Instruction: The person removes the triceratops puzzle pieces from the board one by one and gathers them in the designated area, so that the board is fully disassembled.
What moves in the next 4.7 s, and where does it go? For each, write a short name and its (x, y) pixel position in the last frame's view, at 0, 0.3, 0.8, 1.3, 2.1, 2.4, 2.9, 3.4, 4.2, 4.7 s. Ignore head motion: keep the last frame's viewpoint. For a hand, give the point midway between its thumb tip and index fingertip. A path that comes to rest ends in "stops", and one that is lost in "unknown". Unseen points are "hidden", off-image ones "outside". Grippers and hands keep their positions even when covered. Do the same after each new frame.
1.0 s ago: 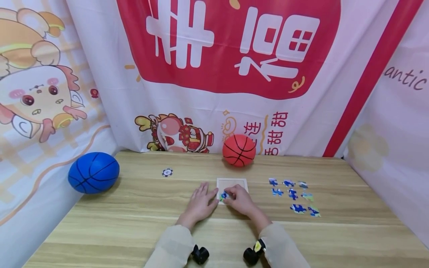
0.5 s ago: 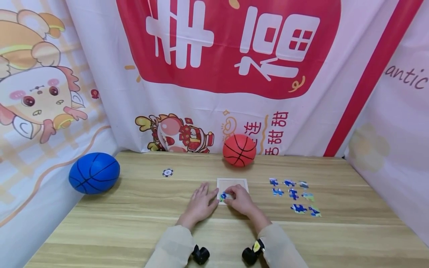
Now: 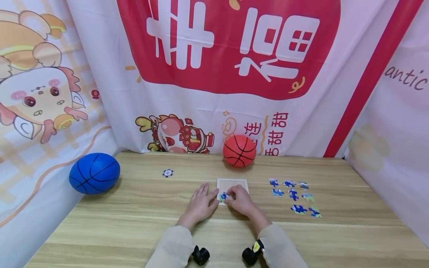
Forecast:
blue and green jigsaw puzzle piece: (223, 197) (223, 197) (223, 196) (223, 196) (239, 191) (254, 190) (282, 195) (284, 203) (281, 206) (280, 206)
right hand: (223, 197) (223, 197) (222, 196) (222, 196) (237, 191) (253, 190) (280, 193) (283, 203) (279, 205) (279, 204)

